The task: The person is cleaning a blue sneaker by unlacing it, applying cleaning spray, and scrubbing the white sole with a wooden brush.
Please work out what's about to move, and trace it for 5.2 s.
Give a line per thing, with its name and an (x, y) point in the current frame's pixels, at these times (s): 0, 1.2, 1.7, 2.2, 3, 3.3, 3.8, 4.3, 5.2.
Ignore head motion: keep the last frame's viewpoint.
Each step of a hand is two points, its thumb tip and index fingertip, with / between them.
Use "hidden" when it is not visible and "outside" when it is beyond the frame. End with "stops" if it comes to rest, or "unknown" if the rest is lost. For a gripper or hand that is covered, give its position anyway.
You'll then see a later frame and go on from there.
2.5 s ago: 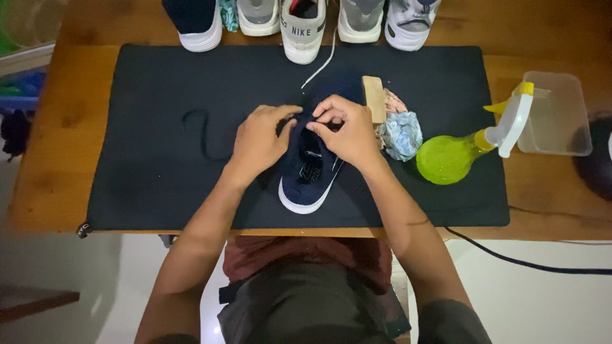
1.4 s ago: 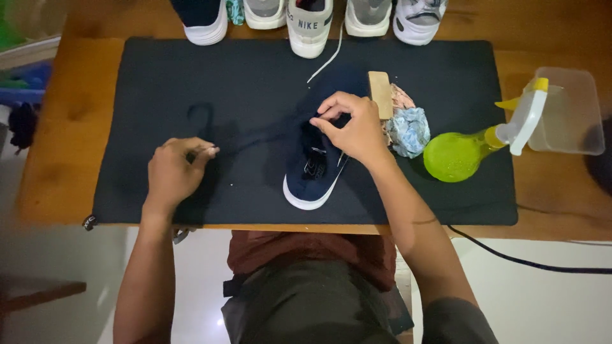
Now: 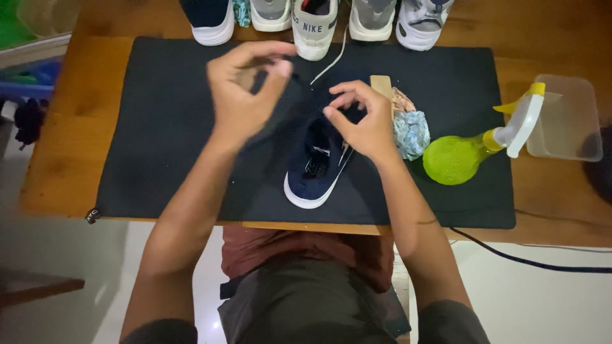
navy shoelace: (295, 76) (299, 97) (342, 98) (333, 101) (336, 130) (336, 131) (339, 129) (343, 126) (378, 104)
left hand: (287, 61)/(294, 50) (229, 79)/(238, 79) (341, 111)/(357, 87) (316, 108)/(333, 100) (331, 124)/(327, 129) (333, 120)/(326, 127) (341, 121)/(328, 131) (326, 129)/(327, 128) (311, 137)/(316, 76)
right hand: (327, 109)/(331, 93) (374, 72)/(369, 67) (337, 94)/(359, 100) (339, 102)/(346, 89) (348, 145)/(346, 136) (350, 147)/(345, 136) (347, 147)/(343, 137) (346, 145)/(341, 134) (434, 68)/(422, 64)

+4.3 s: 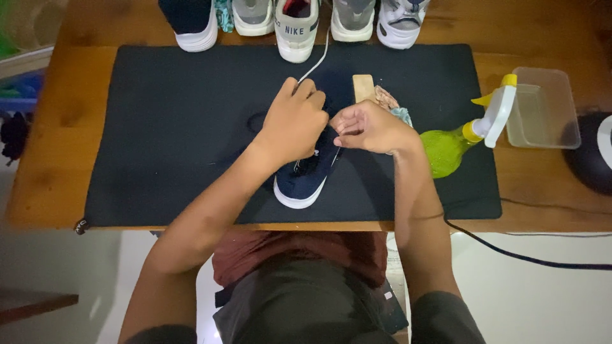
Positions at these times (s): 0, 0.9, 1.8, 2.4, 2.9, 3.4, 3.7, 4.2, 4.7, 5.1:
navy sneaker with white sole: (318, 145) (305, 138) (305, 137) (304, 136) (292, 131) (293, 132) (298, 130) (299, 131) (301, 136) (295, 135)
navy shoelace: (329, 124) (361, 101) (330, 118) (343, 132) (343, 120) (341, 146) (344, 143) (332, 99) (302, 118) (299, 119)
left hand: (312, 129)/(313, 127) (298, 136)/(299, 76) (297, 132)/(269, 99) (292, 129)/(275, 107) (286, 116)/(294, 105) (283, 117)/(294, 108) (290, 119)/(291, 110) (293, 117)/(294, 122) stops
right hand: (333, 144)/(328, 133) (413, 63)/(401, 60) (330, 128)/(327, 109) (351, 146)/(347, 140) (347, 123)/(343, 110) (348, 151)/(344, 146) (347, 146)/(344, 144) (329, 99)/(334, 84) (305, 123)/(305, 117) (302, 119)/(304, 116)

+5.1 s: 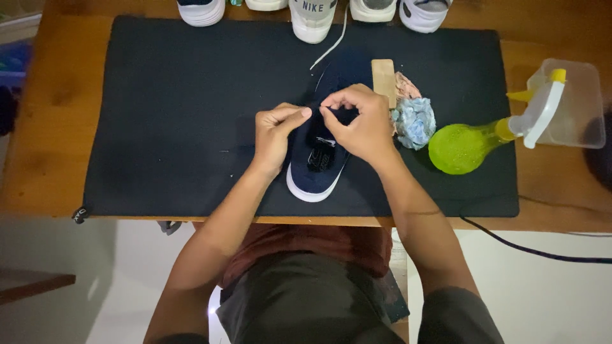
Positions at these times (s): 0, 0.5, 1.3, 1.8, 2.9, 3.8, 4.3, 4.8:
navy shoelace: (318, 108) (315, 111) (294, 103) (268, 96) (300, 109) (225, 125) (287, 122) (307, 47)
left hand: (311, 110)/(312, 111) (311, 103)/(313, 101) (295, 111)/(296, 88) (261, 92)/(264, 82) (297, 112)/(301, 113) (231, 119)/(236, 145) (286, 137)/(296, 119) (302, 52)/(312, 44)

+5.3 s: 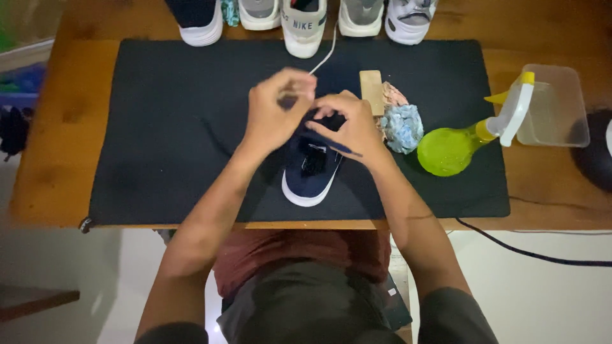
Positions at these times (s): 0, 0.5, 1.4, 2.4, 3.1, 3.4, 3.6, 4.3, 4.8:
navy sneaker with white sole: (318, 140) (322, 137) (317, 140) (315, 114) stops
navy shoelace: (320, 137) (315, 151) (323, 121) (309, 92) (318, 95) (321, 94) (325, 105) (340, 93) (327, 101)
left hand: (314, 93)/(318, 78) (322, 157)/(315, 157) (326, 137)/(325, 133) (316, 106)/(323, 103) (320, 108)/(319, 106) (320, 105)/(321, 105) (323, 111)/(322, 109) (322, 115)/(326, 77) (302, 110)/(282, 64)
right hand: (307, 124)/(313, 107) (336, 108)/(343, 114) (332, 140)/(334, 136) (336, 122)/(336, 115) (336, 122)/(337, 114) (336, 122)/(335, 113) (336, 121)/(335, 112) (368, 86)/(368, 80) (337, 112)/(338, 102)

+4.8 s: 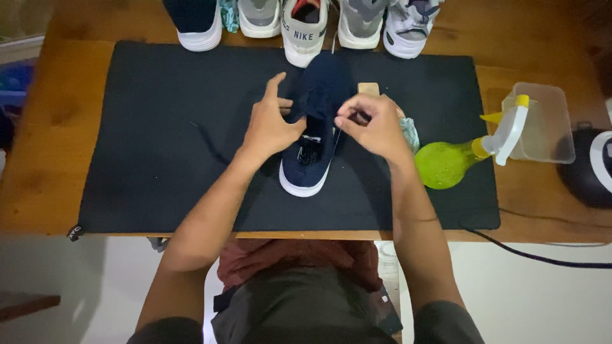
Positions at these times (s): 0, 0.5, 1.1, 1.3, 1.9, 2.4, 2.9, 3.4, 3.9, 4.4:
navy sneaker with white sole: (315, 125) (316, 125) (281, 98) (268, 86) (310, 94) (308, 101) (322, 104) (351, 125) (356, 134) (355, 132)
navy shoelace: (338, 122) (336, 133) (302, 205) stops
crumpled blue and pink cloth: (408, 132) (408, 132) (408, 132) (395, 148) (437, 91) (326, 122) (371, 73) (367, 88) (388, 94) (376, 104)
left hand: (303, 120)/(283, 74) (306, 117)/(294, 105) (232, 84)/(244, 83) (225, 83)/(229, 85) (269, 111)/(289, 85) (283, 115)/(286, 97) (319, 124)/(314, 97) (325, 127)/(333, 97) (281, 243)/(312, 194) (316, 285)/(330, 234)
right hand: (337, 123)/(339, 114) (333, 126)/(333, 123) (383, 95)/(391, 83) (379, 132)/(389, 102) (421, 73)/(433, 57) (329, 109)/(324, 102) (408, 47)/(402, 50) (368, 98)/(389, 63) (373, 108)/(408, 83) (366, 111)/(407, 82)

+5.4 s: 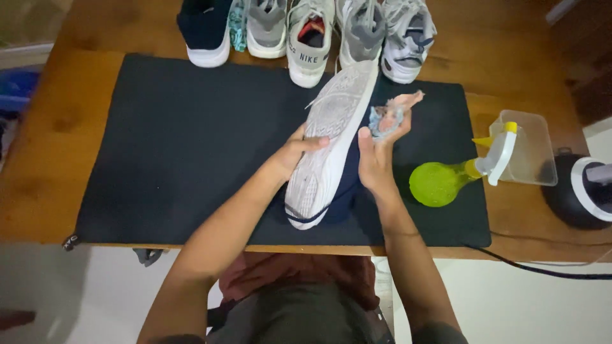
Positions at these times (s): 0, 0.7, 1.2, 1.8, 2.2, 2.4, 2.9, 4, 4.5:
navy sneaker with white sole: (332, 143) (319, 139) (318, 140) (317, 140) (318, 140) (314, 142) (317, 146) stops
crumpled blue and pink cloth: (390, 117) (339, 127) (335, 146) (323, 193) (324, 156) (323, 171) (328, 165) (340, 197) (343, 158)
left hand: (337, 140)/(328, 114) (319, 127)/(314, 113) (319, 131)/(314, 115) (320, 133)/(314, 116) (315, 135)/(312, 117) (319, 133)/(311, 118) (324, 136)/(319, 115) (328, 127)/(314, 116) (331, 138)/(321, 116)
right hand: (362, 123)/(408, 99) (334, 146)/(334, 129) (345, 151)/(331, 138) (333, 197)/(319, 190) (324, 148)/(324, 152) (315, 173)/(329, 176) (319, 163)/(335, 161) (333, 193)/(336, 189) (343, 146)/(332, 147)

